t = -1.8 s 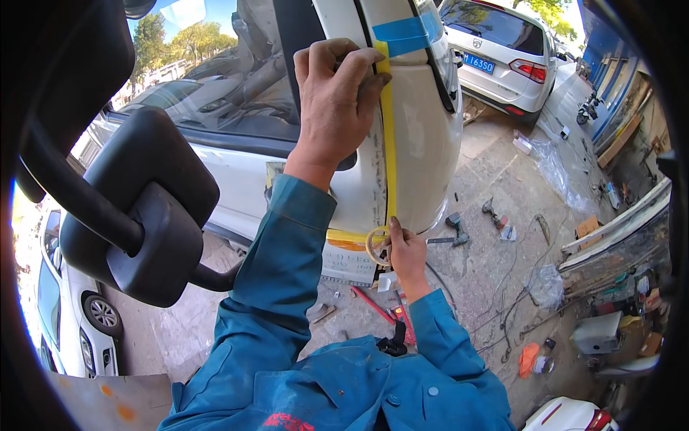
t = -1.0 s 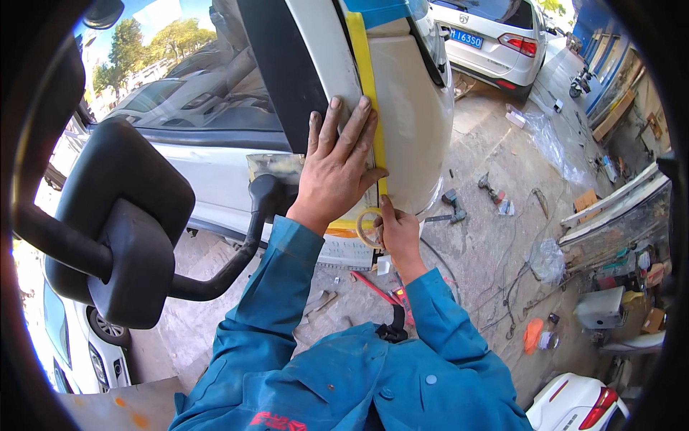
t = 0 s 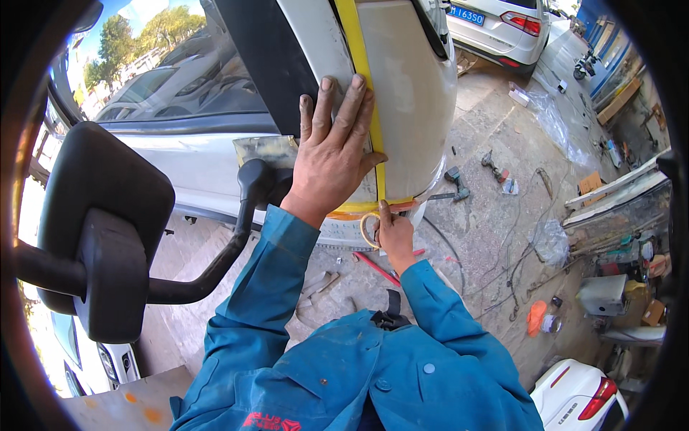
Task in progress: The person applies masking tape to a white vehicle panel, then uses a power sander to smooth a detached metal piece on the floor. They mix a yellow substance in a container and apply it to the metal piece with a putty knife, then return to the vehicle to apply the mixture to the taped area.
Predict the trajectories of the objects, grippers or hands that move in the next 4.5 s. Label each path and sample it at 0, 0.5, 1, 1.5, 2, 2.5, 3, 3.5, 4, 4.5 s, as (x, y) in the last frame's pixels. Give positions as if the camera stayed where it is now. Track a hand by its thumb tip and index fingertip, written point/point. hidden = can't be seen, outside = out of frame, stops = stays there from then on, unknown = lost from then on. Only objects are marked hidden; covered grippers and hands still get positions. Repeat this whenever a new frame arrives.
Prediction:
roll of yellow masking tape: (371, 230) (371, 230) (372, 236) (384, 241) (384, 239) (387, 241) (380, 224) (373, 226) (372, 223) (376, 237)
left hand: (383, 163)/(371, 93) (379, 197)/(380, 157) (379, 200)/(382, 174) (368, 219)/(372, 194) (370, 226)/(367, 221) (340, 2)/(332, 1) (340, 4)/outside (372, 111)/(374, 58) (386, 183)/(377, 131) (384, 193)/(376, 148)
right hand: (382, 202)/(375, 231) (380, 201)/(374, 229) (383, 209)/(375, 221) (388, 238)/(381, 250) (384, 246)/(384, 244) (401, 231)/(394, 248) (389, 205)/(387, 225) (383, 200)/(378, 222) (384, 193)/(378, 211) (385, 220)/(381, 243)

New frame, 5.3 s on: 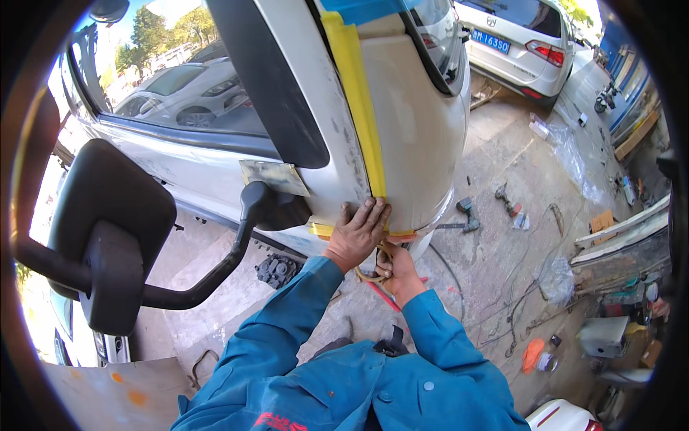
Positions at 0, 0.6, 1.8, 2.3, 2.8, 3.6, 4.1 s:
roll of yellow masking tape: (372, 269) (394, 255) (376, 251) (375, 249) (372, 247) (380, 261) (342, 309)
left hand: (382, 235)/(383, 208) (374, 246)/(374, 216) (352, 46)/(354, 28) (370, 78)/(390, 42) (389, 217)/(383, 168) (385, 228)/(378, 192) (389, 235)/(389, 210)
right hand: (384, 238)/(381, 245) (404, 249)/(390, 265) (389, 232)/(383, 250) (385, 222)/(382, 245) (385, 220)/(380, 243) (387, 243)/(381, 261) (341, 291)/(344, 309)

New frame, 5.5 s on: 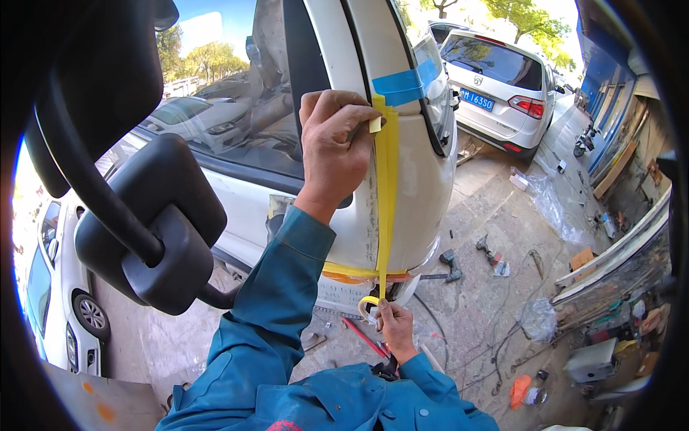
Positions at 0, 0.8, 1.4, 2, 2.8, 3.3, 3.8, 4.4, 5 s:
roll of yellow masking tape: (369, 309) (366, 299) (359, 300) (359, 306) (403, 345) (417, 417) hidden hidden (440, 388)
grey metal scraper plate: (280, 206) (280, 206) (280, 206) (280, 206) (280, 206) (298, 207) (305, 209) (373, 270) (413, 351)
left hand: (367, 121)/(375, 116) (388, 134)/(361, 89) (380, 264)/(383, 230) (376, 272)/(377, 243) (340, 257)/(338, 239) (313, 221)/(303, 193) (321, 218)/(298, 196) (366, 254)/(363, 239) (417, 340)/(421, 339)
right hand: (383, 299)/(375, 315) (380, 272)/(375, 296) (378, 267)/(371, 288) (375, 278)/(369, 298) (400, 333)/(396, 343) (422, 400)/(414, 409) (414, 423)/outside (444, 400)/(436, 408) (422, 425)/(418, 426)

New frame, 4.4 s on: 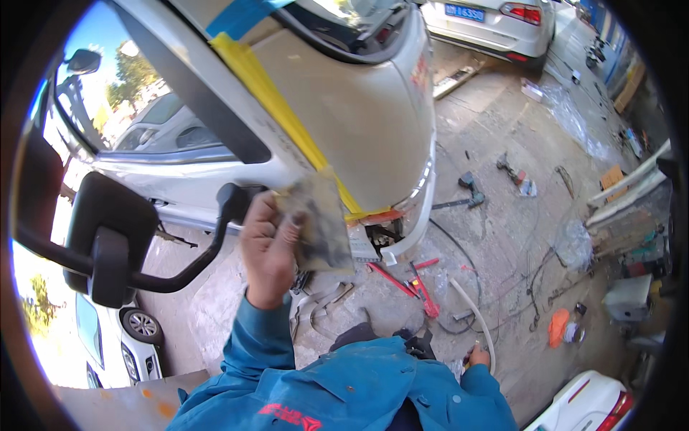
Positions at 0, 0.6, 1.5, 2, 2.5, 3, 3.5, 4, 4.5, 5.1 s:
grey metal scraper plate: (318, 223) (419, 301) (409, 346) (384, 359) (379, 341) (397, 329) stops
power sander with pink pad: (460, 367) (460, 367) (460, 367) (460, 367) (452, 367) (457, 367) (430, 339) (413, 330) (411, 326) (413, 325)
left hand: (294, 208)/(289, 191) (418, 287)/(423, 285) (399, 337)/(398, 331) (377, 348)/(378, 346) (378, 333)/(379, 331) (390, 332)/(392, 321) (386, 345)/(391, 334) stops
right hand: (473, 342)/(466, 351) (444, 376)/(442, 376) (416, 364)/(410, 366) (417, 376)/(416, 376) (437, 377)/(448, 375) (442, 375)/(453, 373) (432, 355)/(436, 349) (416, 342)/(422, 338) (415, 336)/(421, 333) (416, 334)/(424, 331)

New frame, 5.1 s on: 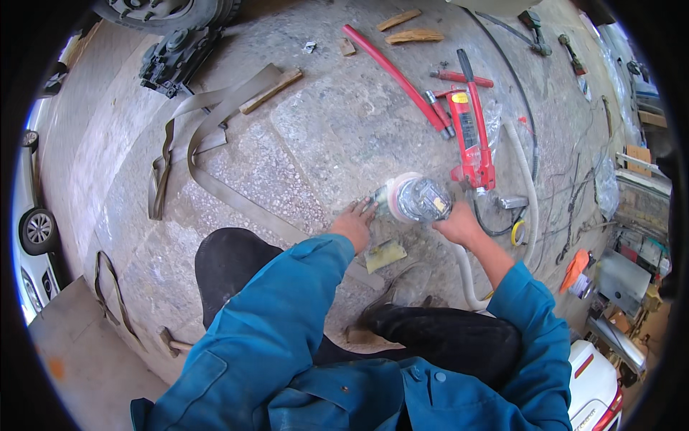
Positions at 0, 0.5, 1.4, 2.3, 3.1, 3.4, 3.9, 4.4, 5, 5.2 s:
grey metal scraper plate: (378, 200) (378, 200) (380, 198) (385, 197) (388, 197) (374, 206) (399, 204) (394, 199) stops
power sander with pink pad: (419, 199) (418, 200) (417, 204) (422, 218) (434, 219) (450, 235) (441, 233) (424, 223) (412, 230) (421, 231)
left hand: (361, 232)/(372, 213) (359, 233)/(372, 214) (363, 230)/(371, 214) (361, 230)/(373, 212) (384, 197)/(397, 181) (383, 196)/(386, 183) (372, 208)/(386, 193) (373, 213)/(388, 198) stops
right hand: (433, 223)/(444, 219) (433, 221)/(444, 217) (435, 224)/(443, 220) (438, 243)/(447, 239) (445, 248)/(453, 242) (456, 265)/(461, 258) (449, 264)/(453, 259) (442, 250)/(443, 246) (436, 257)/(435, 249) (440, 258)/(440, 251)

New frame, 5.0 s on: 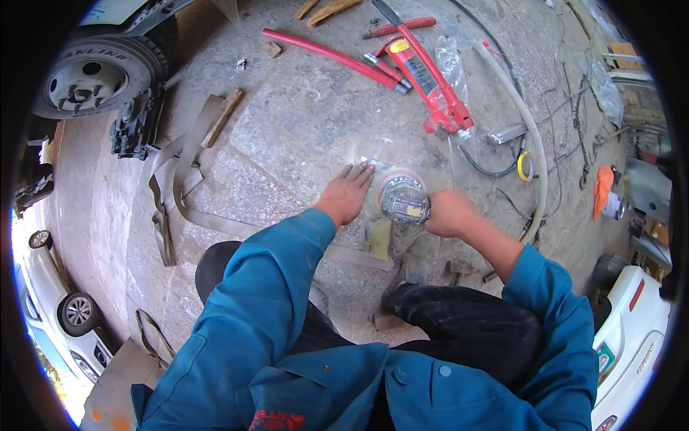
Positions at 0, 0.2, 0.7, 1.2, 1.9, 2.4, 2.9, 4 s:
grey metal scraper plate: (376, 173) (377, 173) (377, 172) (377, 171) (383, 173) (391, 176) (382, 178) (374, 178)
power sander with pink pad: (404, 198) (414, 196) (420, 195) (414, 184) (429, 177) (452, 201) (429, 194) (407, 196)
right hand: (436, 220)/(435, 211) (441, 219)/(440, 211) (446, 215)/(448, 210) (442, 202)/(444, 197) (455, 197)/(460, 193) (467, 227)/(472, 218) (450, 218)/(456, 211) (439, 214)/(439, 208)

